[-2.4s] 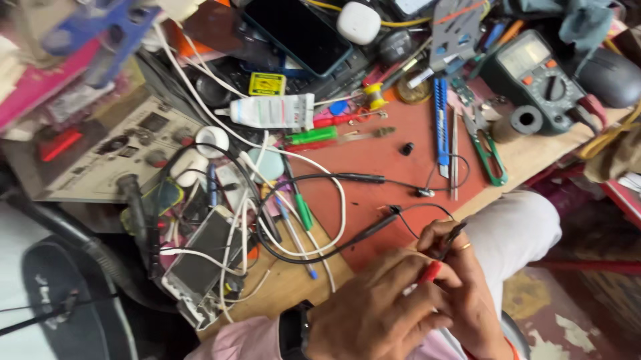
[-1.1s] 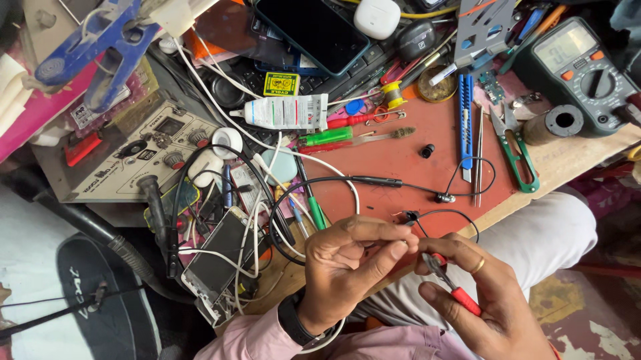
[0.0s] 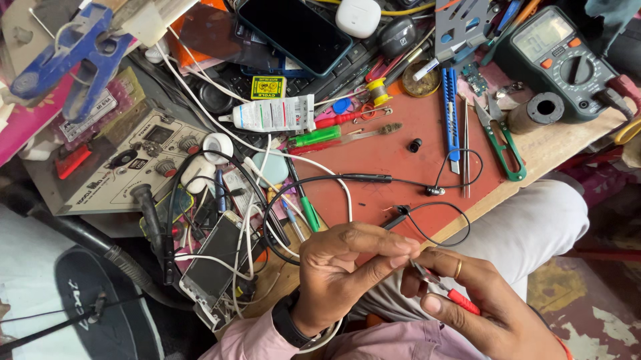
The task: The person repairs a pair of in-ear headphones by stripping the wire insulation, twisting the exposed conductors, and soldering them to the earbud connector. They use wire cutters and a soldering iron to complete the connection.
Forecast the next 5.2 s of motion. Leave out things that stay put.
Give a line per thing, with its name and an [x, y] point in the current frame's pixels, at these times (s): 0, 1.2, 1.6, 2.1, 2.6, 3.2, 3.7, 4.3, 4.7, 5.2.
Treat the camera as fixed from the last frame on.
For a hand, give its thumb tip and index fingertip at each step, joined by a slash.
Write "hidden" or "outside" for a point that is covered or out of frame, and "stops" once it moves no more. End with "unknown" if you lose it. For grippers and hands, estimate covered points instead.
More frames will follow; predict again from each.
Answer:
red-handled wire cutters: [446, 291] [464, 286] [458, 278] [459, 281] [459, 282] [461, 283] [461, 284] [460, 283] [449, 279] [439, 265]
tiny black earbud part: hidden hidden hidden hidden hidden hidden hidden hidden [414, 254] [404, 243]
left hand: [399, 260]/[399, 250] [400, 262]/[408, 247] [401, 255]/[406, 241] [401, 267]/[407, 251] [401, 264]/[409, 250] [402, 263]/[408, 249] [402, 263]/[410, 249] [404, 260]/[411, 247] [399, 253]/[400, 241] [392, 246]/[392, 235]
right hand: [428, 303]/[417, 261] [446, 298]/[434, 262] [441, 285]/[425, 244] [443, 291]/[424, 272] [444, 291]/[421, 275] [449, 292]/[430, 268] [450, 294]/[431, 271] [447, 290]/[433, 276] [452, 290]/[444, 234] [444, 264]/[453, 228]

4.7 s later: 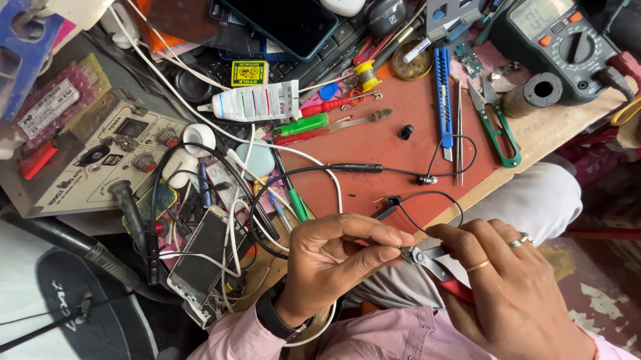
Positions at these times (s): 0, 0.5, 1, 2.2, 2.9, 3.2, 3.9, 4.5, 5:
red-handled wire cutters: [443, 274] [432, 261] [425, 251] [428, 259] [463, 243] [458, 240] [456, 216] [450, 236] [456, 223]
tiny black earbud part: [406, 252] [396, 240] [391, 231] [391, 239] [397, 246] [397, 246] [404, 237] hidden hidden
left hand: [390, 252]/[391, 239] [383, 243]/[383, 232] [376, 237]/[377, 222] [379, 244]/[381, 236] [385, 250]/[386, 237] [386, 251]/[385, 236] [392, 243]/[393, 229] [390, 237]/[385, 223] [386, 237]/[386, 223]
right hand: [445, 285]/[438, 228] [437, 259]/[446, 223] [431, 244]/[445, 214] [431, 270]/[430, 225] [421, 253]/[417, 244] [412, 253]/[412, 243] [431, 230]/[423, 232] [410, 233]/[412, 219] [405, 236]/[413, 216]

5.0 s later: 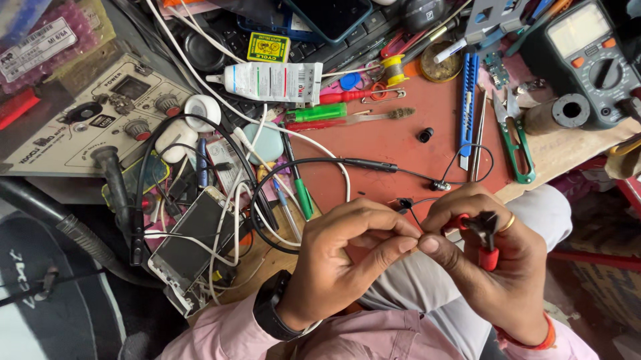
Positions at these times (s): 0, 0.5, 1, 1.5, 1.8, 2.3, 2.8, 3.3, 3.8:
red-handled wire cutters: [481, 236] [488, 241] [478, 256] [502, 269] [496, 270] [473, 259] [445, 251] [443, 247] [436, 242]
tiny black earbud part: hidden hidden hidden hidden hidden hidden [412, 234] [411, 230] [404, 223]
left hand: [408, 243]/[410, 228] [407, 241]/[413, 231] [404, 229]/[414, 224] [407, 237]/[413, 232] [405, 234]/[414, 227] [400, 231]/[404, 223] [398, 234]/[400, 228] [398, 235]/[398, 229] [394, 228]/[395, 222]
right hand: [424, 243]/[435, 224] [418, 243]/[433, 225] [424, 232]/[451, 217] [425, 236]/[465, 233] [425, 235]/[459, 233] [420, 243]/[448, 219] [443, 242]/[456, 210] [443, 240]/[454, 208] [440, 229]/[446, 204]

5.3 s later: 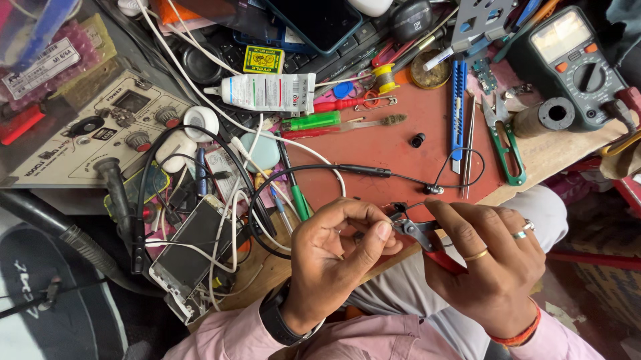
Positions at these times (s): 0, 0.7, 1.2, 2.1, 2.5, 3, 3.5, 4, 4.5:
red-handled wire cutters: [431, 243] [430, 246] [445, 254] [419, 229] [428, 239] [444, 133] [438, 116] stops
tiny black earbud part: [395, 225] [392, 224] [408, 236] [385, 210] [398, 223] hidden hidden hidden [401, 217]
left hand: [383, 227]/[385, 224] [384, 228]/[385, 221] [393, 244]/[395, 232] [381, 223]/[375, 215] [388, 233]/[389, 225] [355, 205]/[350, 193] [363, 202]/[361, 196] [374, 202]/[375, 193] [391, 222]/[392, 210]
right hand: [440, 235]/[436, 199] [437, 247]/[434, 214] [448, 257]/[439, 219] [426, 224]/[422, 197] [434, 230]/[433, 203] [430, 141]/[456, 99] [441, 154]/[448, 133] [408, 215]/[417, 207] [407, 221]/[416, 211]

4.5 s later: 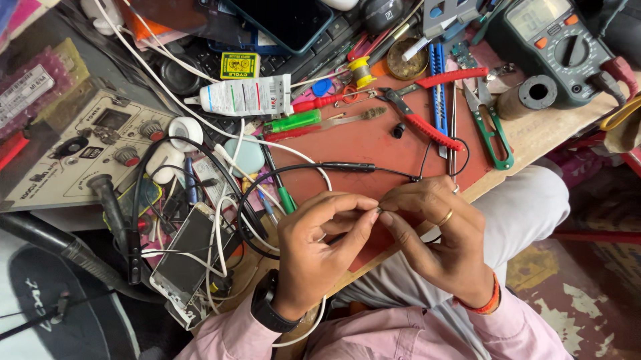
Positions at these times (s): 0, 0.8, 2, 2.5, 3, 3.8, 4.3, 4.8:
black neckband earphones: [381, 209] [381, 216] [382, 221] [377, 219] [380, 223] [377, 222] [378, 226] [380, 228]
left hand: [369, 214]/[370, 202] [374, 220]/[373, 207] [374, 224]/[375, 211] [378, 233]/[374, 221] [386, 246]/[383, 235] [387, 247]/[384, 231] [385, 246]/[380, 232] [384, 241]/[378, 228]
right hand: [386, 212]/[393, 202] [391, 217]/[394, 208] [389, 223]/[397, 213] [390, 229]/[399, 217] [401, 237]/[405, 218] [400, 230]/[407, 223] [404, 223]/[415, 220] [405, 228]/[409, 219]

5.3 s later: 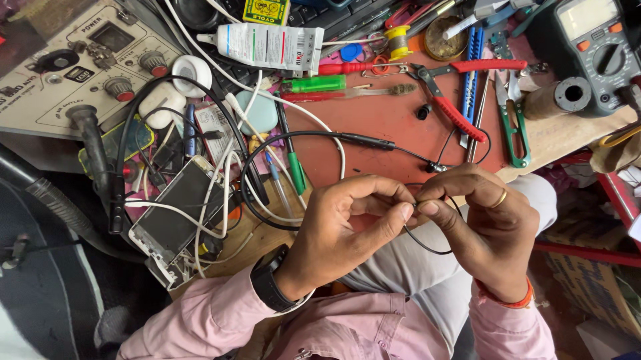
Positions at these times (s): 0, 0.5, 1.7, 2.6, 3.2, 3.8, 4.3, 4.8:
red-handled wire cutters: [445, 88] [445, 88] [445, 88] [445, 88] [544, 81] [470, 224] [473, 228] [469, 231]
left hand: [406, 211]/[412, 201] [403, 215]/[408, 204] [411, 228]/[416, 216] [404, 224]/[408, 220] [402, 221]/[407, 217] [410, 247]/[421, 239] stops
right hand: [422, 204]/[433, 194] [419, 211]/[427, 198] [429, 211]/[435, 207] [466, 130]/[479, 89] [545, 135]/[540, 71] [466, 215]/[450, 187] [474, 232]/[448, 188] [469, 221]/[441, 183]

